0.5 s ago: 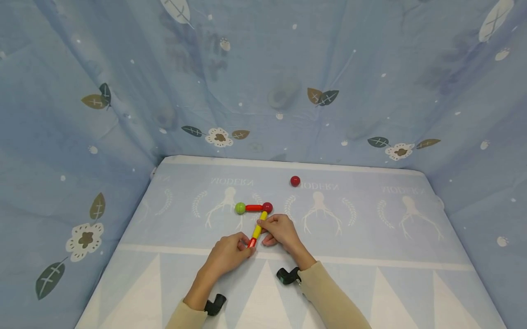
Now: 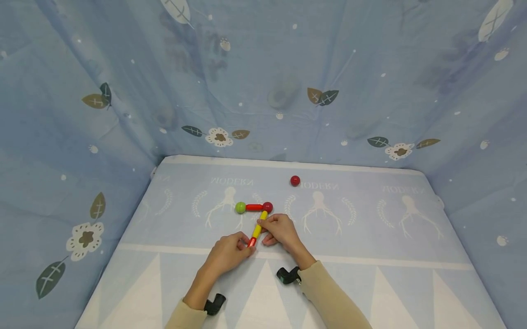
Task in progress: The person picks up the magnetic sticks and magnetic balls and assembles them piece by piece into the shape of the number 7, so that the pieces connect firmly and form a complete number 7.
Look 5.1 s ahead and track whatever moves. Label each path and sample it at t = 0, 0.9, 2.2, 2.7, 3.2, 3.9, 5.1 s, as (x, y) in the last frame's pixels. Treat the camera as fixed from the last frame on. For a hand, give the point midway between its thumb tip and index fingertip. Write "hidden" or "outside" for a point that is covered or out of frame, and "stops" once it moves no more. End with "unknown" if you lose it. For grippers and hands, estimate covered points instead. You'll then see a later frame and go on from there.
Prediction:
red magnetic ball: (295, 181) (295, 181) (295, 180) (278, 182) (247, 208) (238, 246) (243, 263)
left hand: (250, 248) (258, 186) (294, 182) (277, 184) (248, 211) (238, 248) (242, 267)

